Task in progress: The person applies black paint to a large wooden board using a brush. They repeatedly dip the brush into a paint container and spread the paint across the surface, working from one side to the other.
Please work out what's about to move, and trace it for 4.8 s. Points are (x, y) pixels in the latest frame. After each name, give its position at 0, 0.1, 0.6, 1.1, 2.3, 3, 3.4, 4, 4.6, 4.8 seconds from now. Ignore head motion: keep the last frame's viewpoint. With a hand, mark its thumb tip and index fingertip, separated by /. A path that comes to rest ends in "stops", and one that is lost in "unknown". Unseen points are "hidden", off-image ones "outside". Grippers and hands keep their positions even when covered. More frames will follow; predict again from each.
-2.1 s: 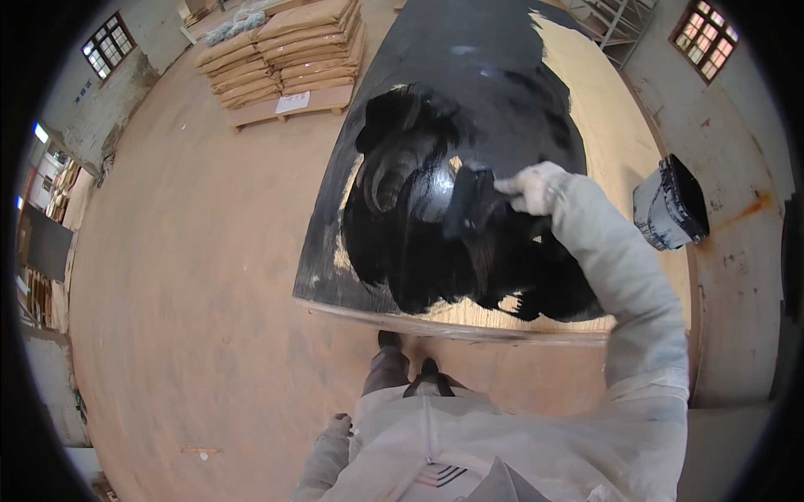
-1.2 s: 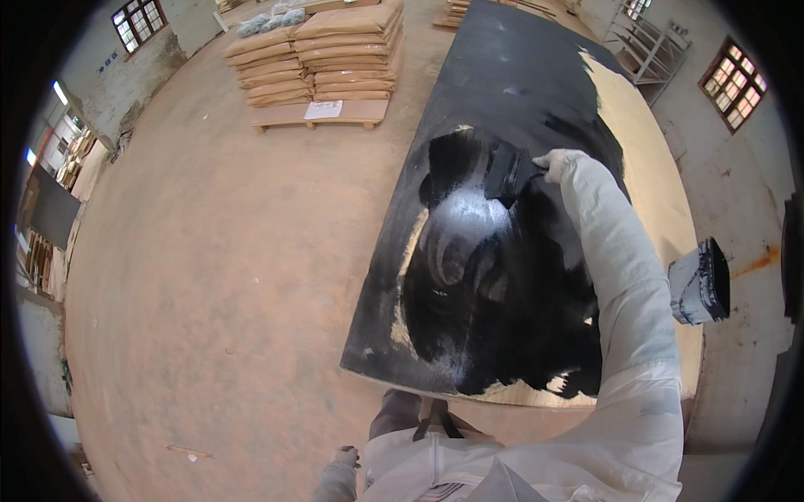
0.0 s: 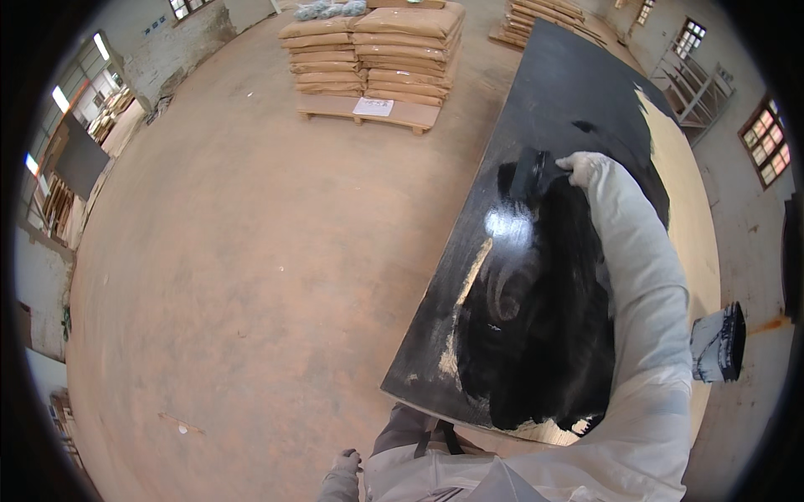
wide black paint brush: (534, 176) (532, 187) (494, 293) (499, 314) (476, 346) (432, 350) (555, 390) (559, 369) (556, 378) (586, 389)
left hand: (357, 454)/(356, 452) (356, 457)/(355, 455) (366, 453)/(365, 450) (371, 461)/(370, 457) (382, 483)/(382, 479) outside outside outside outside outside
right hand: (574, 182)/(554, 162) (574, 189)/(558, 171) (547, 278)/(521, 258) (535, 314)/(522, 294) (526, 324)/(490, 314) (488, 313)/(442, 318) (577, 354)/(548, 366) (605, 334)/(570, 342) (606, 339)/(568, 349) (623, 358)/(594, 366)

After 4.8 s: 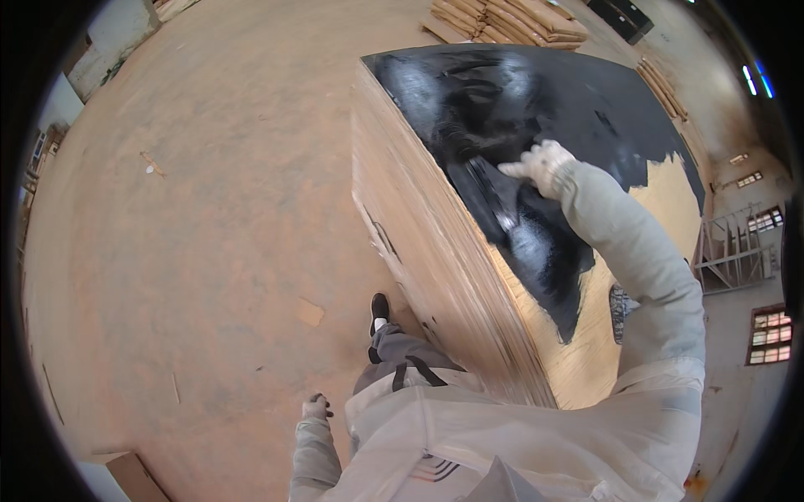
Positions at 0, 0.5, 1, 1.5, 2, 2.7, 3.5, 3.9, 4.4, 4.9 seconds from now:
wide black paint brush: (492, 193) (489, 198) (475, 175) (516, 243) (520, 249) (534, 281) (543, 291) (563, 209) (532, 240) (488, 215)
left hand: (324, 395)/(323, 393) (334, 407)/(332, 404) (339, 399)/(337, 396) (341, 395)/(340, 394) (333, 377)/(331, 374) (340, 389)/(340, 387) (331, 392)/(331, 390) (324, 382)/(322, 379) (445, 323)/(449, 298) (447, 219)/(460, 198)
right hand: (539, 178)/(509, 170) (534, 178)/(503, 174) (505, 158)/(489, 148) (549, 226)/(530, 219) (553, 231)/(535, 227) (564, 258)/(548, 253) (581, 273)/(560, 263) (600, 217)/(578, 195) (536, 284)/(544, 260) (531, 295)/(507, 271)

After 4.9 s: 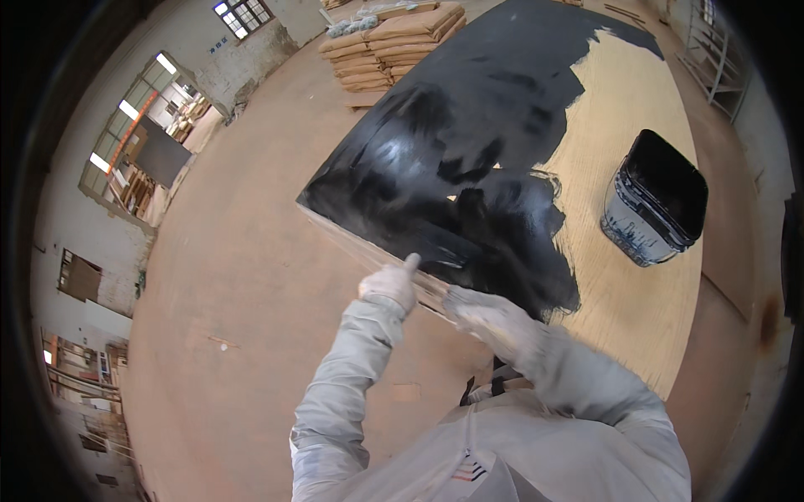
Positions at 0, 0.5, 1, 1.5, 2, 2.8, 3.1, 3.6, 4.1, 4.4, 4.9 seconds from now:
wide black paint brush: (437, 255) (467, 189) (501, 175) (527, 184) (541, 184) (537, 174) (522, 192) (548, 210) (566, 217) (546, 235) (571, 281)
left hand: (406, 283)/(409, 259) (441, 208)/(447, 196) (466, 176)/(479, 168) (496, 173)/(512, 165) (508, 165)/(525, 162) (502, 156)/(518, 151) (494, 171)/(511, 165) (520, 192)/(534, 186) (542, 213)/(549, 203) (520, 234)/(523, 226) (544, 291)/(547, 271)
right hand: (461, 311)/(446, 300) (580, 328)/(567, 298) (543, 372)/(548, 345) (533, 411)/(544, 392) (552, 430)/(562, 415) (560, 429)/(567, 416) (566, 428)/(573, 414) (559, 426)/(565, 412) (564, 436)/(570, 421) (601, 444)/(606, 426) (625, 465)/(628, 449)

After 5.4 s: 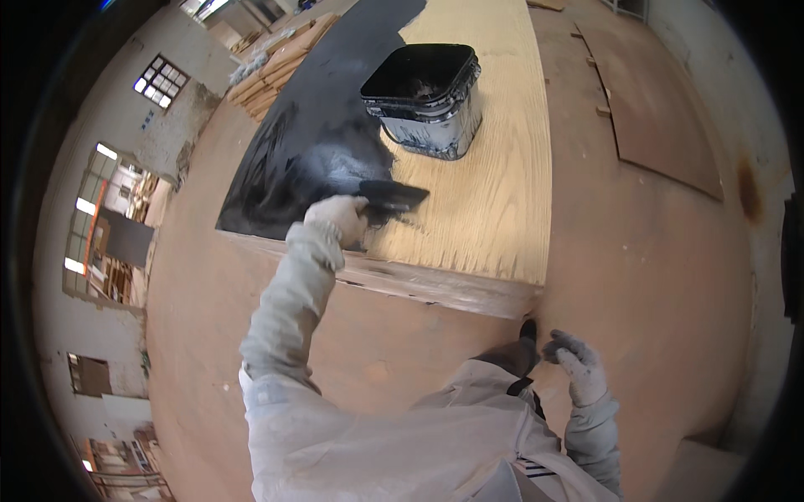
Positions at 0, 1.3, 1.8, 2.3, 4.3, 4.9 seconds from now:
wide black paint brush: (391, 198) (393, 206) (386, 231) (403, 247) (393, 234) (415, 223)
left hand: (364, 219)/(364, 205) (511, 353)/(492, 343) (558, 397)/(553, 397) (583, 357)/(577, 358) (596, 378)/(590, 379) (601, 378)/(596, 378)
right hand: (559, 353)/(553, 334) (395, 185)/(391, 187) (386, 189)/(376, 209) (397, 207)/(388, 218) (380, 197)/(370, 218) (399, 179)/(391, 199)

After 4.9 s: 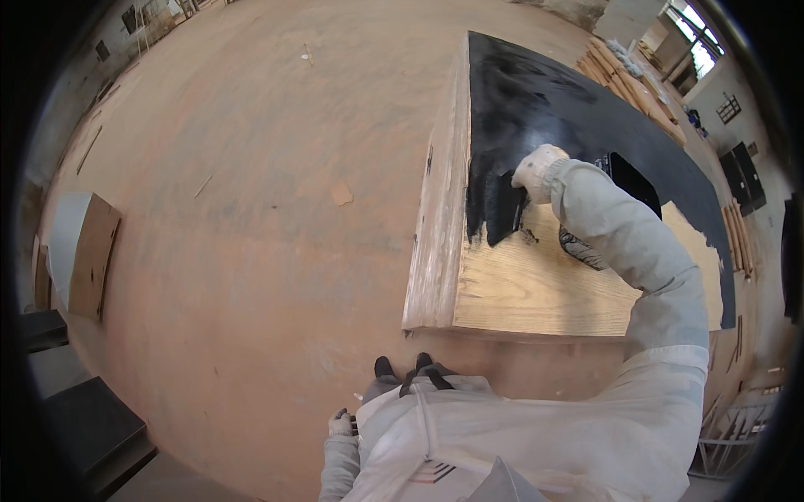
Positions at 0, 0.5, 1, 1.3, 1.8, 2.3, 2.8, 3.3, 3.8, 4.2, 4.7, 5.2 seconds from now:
wide black paint brush: (502, 206) (516, 205) (512, 214) (489, 269) (489, 285) (482, 238) (467, 244) (472, 267) (466, 304) (475, 297) (474, 276) (522, 302)
left hand: (348, 412)/(348, 406) (351, 413)/(350, 407) (339, 410)/(338, 404) (333, 412)/(332, 406) (336, 406)/(336, 400) (361, 419)/(359, 412) (404, 448)/(398, 442) (407, 430)/(404, 424) (401, 427)/(398, 422) (407, 424)/(404, 418) (408, 435)/(406, 430) (406, 427)/(401, 422)
right hand: (541, 188)/(522, 183) (552, 194)/(535, 183) (551, 205)/(532, 191) (531, 262)/(511, 248) (529, 286)/(514, 269) (516, 231)/(497, 215) (505, 233)/(497, 226) (514, 266)/(503, 257) (513, 297)/(501, 285) (516, 295)/(508, 284) (512, 282)/(506, 262) (552, 283)/(532, 278)

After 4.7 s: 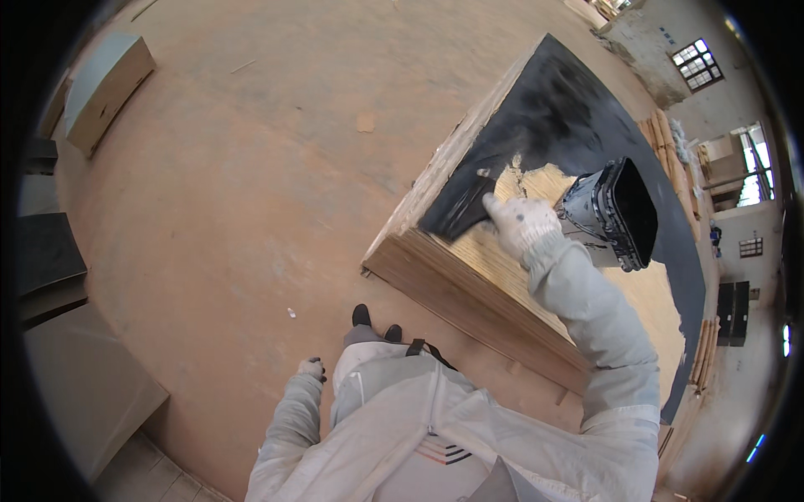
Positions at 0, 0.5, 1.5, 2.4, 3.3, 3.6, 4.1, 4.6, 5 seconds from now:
wide black paint brush: (460, 205) (495, 252) (459, 221) (472, 237) (471, 214) (477, 198) (480, 200) (479, 209) (503, 193)
left hand: (321, 362)/(321, 358) (323, 353)/(320, 347) (402, 416)/(398, 411) (366, 358)/(363, 347) (358, 339)/(358, 331) (363, 332)/(364, 323) (355, 345)/(356, 339) (347, 352)/(348, 349) (351, 347)/(352, 343)
right hand: (494, 227)/(496, 209) (532, 246)/(514, 232) (494, 184)/(463, 188) (506, 206)/(483, 210) (529, 208)/(521, 200) (518, 208)/(512, 203) (521, 208)/(520, 202) (516, 216)/(518, 208) (546, 201)/(540, 196)

